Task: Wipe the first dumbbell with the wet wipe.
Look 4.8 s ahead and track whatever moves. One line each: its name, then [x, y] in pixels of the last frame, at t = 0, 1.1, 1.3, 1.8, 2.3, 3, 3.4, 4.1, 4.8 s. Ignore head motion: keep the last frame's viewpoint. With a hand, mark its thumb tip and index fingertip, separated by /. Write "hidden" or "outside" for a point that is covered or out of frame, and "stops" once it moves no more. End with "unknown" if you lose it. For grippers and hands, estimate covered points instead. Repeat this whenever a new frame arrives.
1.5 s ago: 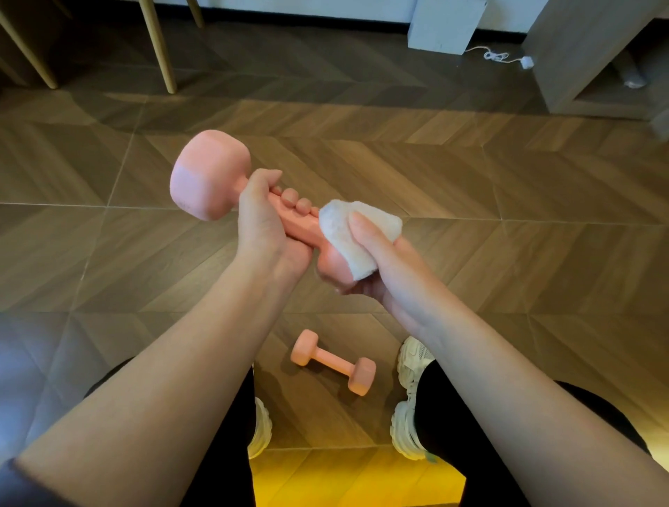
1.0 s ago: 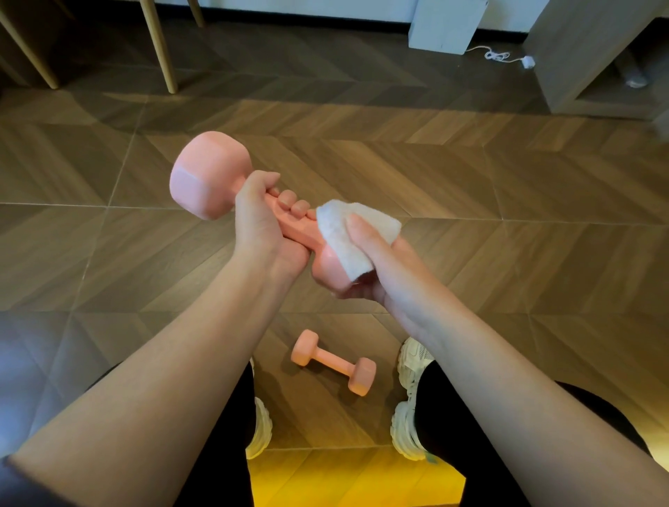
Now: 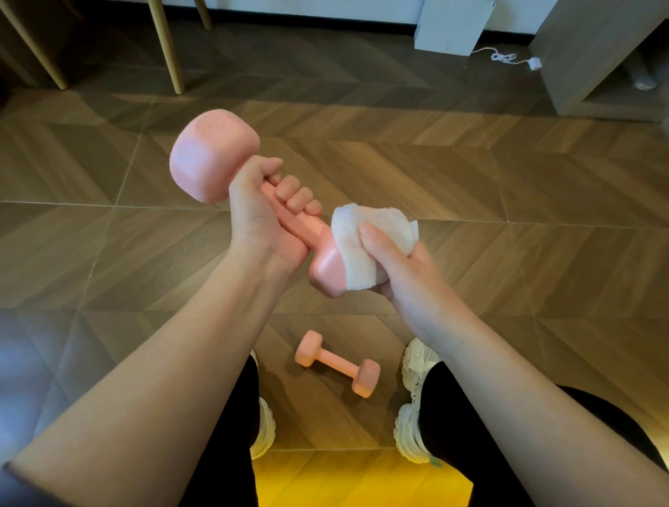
pink dumbbell: [284, 212] [327, 226] [326, 238] [334, 227] [340, 221] [346, 227] [344, 236] [345, 218] [344, 226]
white wet wipe: [368, 243] [365, 272] [358, 268] [363, 275] [363, 278] [366, 275] [358, 282] [361, 264] [364, 269]
left hand: [285, 167]/[270, 185] [354, 182]/[345, 203] [357, 187]/[338, 213] [344, 148]/[351, 189] [317, 122]/[366, 180] [313, 134]/[369, 189] [303, 143]/[386, 194] [374, 144]/[370, 187] [375, 162]/[369, 199]
right hand: [355, 229]/[347, 222] [347, 266]/[331, 268] [341, 264]/[332, 265] [343, 267]/[336, 267] [346, 264]/[334, 277] [350, 264]/[340, 282] [335, 266]/[326, 286] [345, 249]/[333, 272] [353, 254]/[348, 272]

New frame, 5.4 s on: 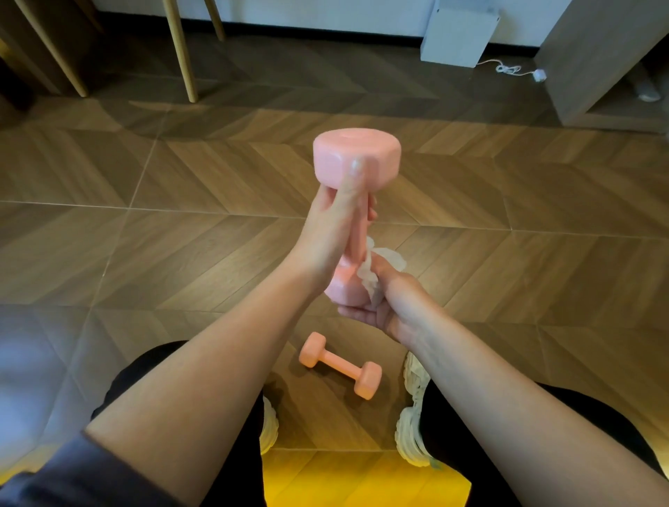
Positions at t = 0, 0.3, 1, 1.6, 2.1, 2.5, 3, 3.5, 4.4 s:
pink dumbbell: [353, 228] [351, 241] [365, 242] [356, 239] [348, 240] [349, 272] [348, 262] [353, 278] [352, 278]
white wet wipe: [374, 270] [367, 269] [366, 275] [365, 281] [368, 284] [435, 213] [437, 222] [420, 214] [423, 213]
left hand: [370, 160]/[374, 197] [311, 139]/[401, 189] [362, 155]/[406, 224] [381, 165]/[388, 209] [342, 153]/[380, 227] [393, 212]/[380, 269] [390, 221]/[373, 275] [411, 239]/[382, 292] [399, 218]/[376, 280]
right hand: [358, 254]/[356, 270] [343, 252]/[334, 269] [339, 273]/[333, 279] [343, 274]/[334, 274] [344, 271]/[343, 274] [419, 210]/[414, 209] [435, 222]/[406, 210] [427, 225]/[400, 217] [425, 225]/[398, 211]

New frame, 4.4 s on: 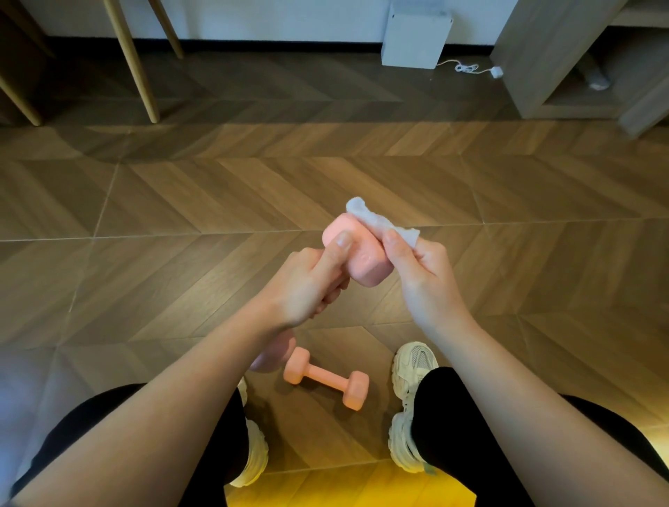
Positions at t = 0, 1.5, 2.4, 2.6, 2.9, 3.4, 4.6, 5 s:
pink dumbbell: [313, 297] [308, 283] [304, 281] [311, 288] [308, 297] [301, 282] [287, 279] [302, 239]
white wet wipe: [379, 223] [386, 229] [390, 230] [389, 224] [376, 231] [383, 231] [376, 276] [394, 261]
left hand: [352, 232]/[338, 296] [324, 210]/[332, 273] [323, 214]/[330, 269] [350, 234]/[322, 288] [358, 242]/[330, 310] [314, 202]/[326, 266] [357, 316]/[315, 290] [320, 242]/[310, 284]
right hand: [382, 235]/[356, 223] [388, 241]/[362, 225] [395, 233]/[364, 215] [391, 232]/[362, 221] [382, 239]/[355, 235] [384, 240]/[359, 215] [340, 288]/[339, 263] [356, 249]/[357, 241]

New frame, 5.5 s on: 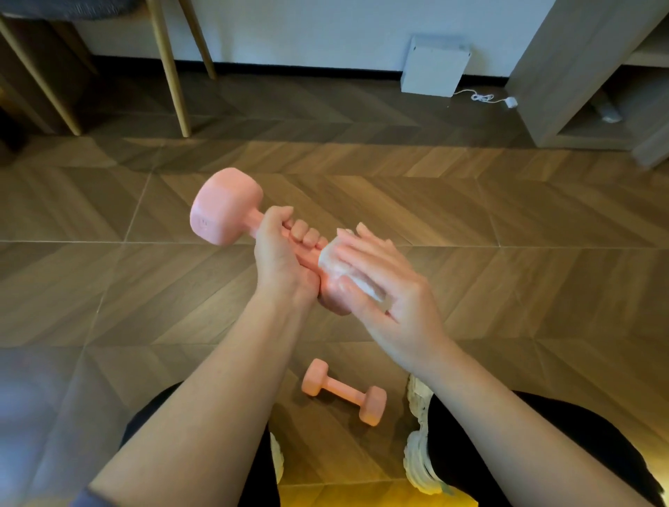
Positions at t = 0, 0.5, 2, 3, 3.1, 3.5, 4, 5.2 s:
pink dumbbell: [289, 243] [306, 236] [307, 244] [302, 242] [301, 240] [300, 243] [310, 242] [307, 236]
white wet wipe: [352, 272] [361, 277] [371, 271] [363, 273] [369, 267] [366, 274] [365, 282] [359, 280]
left hand: [297, 211]/[283, 230] [317, 200]/[305, 221] [302, 203]/[296, 220] [298, 199]/[290, 221] [297, 198]/[288, 218] [289, 200]/[281, 219] [308, 199]/[299, 219] [308, 195]/[295, 216]
right hand: [341, 278]/[332, 245] [367, 255]/[334, 272] [362, 255]/[341, 269] [348, 259]/[347, 250] [365, 245]/[347, 250] [356, 270]/[350, 253] [349, 283]/[356, 247] [343, 284]/[354, 250]

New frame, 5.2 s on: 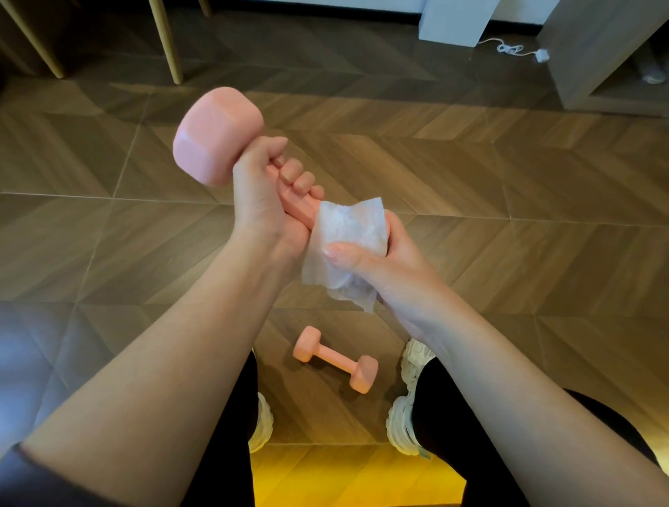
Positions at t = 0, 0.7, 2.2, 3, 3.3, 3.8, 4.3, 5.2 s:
white wet wipe: [347, 249] [365, 232] [352, 249] [360, 239] [360, 237] [356, 234] [336, 256] [341, 252]
left hand: [292, 147]/[274, 171] [284, 149]/[271, 167] [284, 149]/[274, 172] [290, 155]/[277, 173] [279, 150]/[265, 166] [286, 147]/[275, 167] [275, 146]/[268, 164] [283, 146]/[272, 170]
right hand: [326, 254]/[344, 215] [366, 210]/[347, 209] [335, 244]/[346, 214] [344, 223]/[350, 210] [352, 230]/[335, 228] [347, 213]/[328, 224] [317, 254]/[338, 212] [318, 248]/[331, 224]

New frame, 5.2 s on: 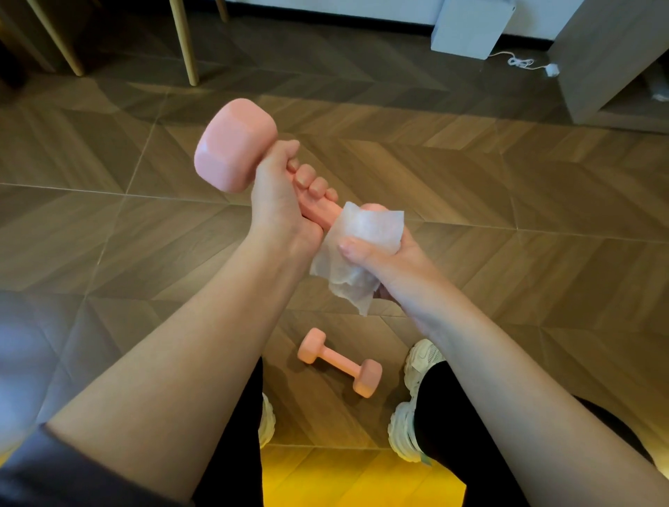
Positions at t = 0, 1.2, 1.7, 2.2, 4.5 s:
pink dumbbell: [306, 200] [291, 199] [292, 192] [294, 193] [308, 195]
white wet wipe: [358, 253] [360, 242] [357, 240] [365, 232] [356, 246]
left hand: [304, 147]/[294, 170] [281, 149]/[271, 168] [285, 143]/[275, 162] [294, 141]/[278, 167] [254, 121]/[299, 165]
right hand: [336, 248]/[348, 225] [342, 244]/[335, 242] [354, 244]/[348, 228] [360, 214]/[339, 222] [339, 246]/[366, 205]

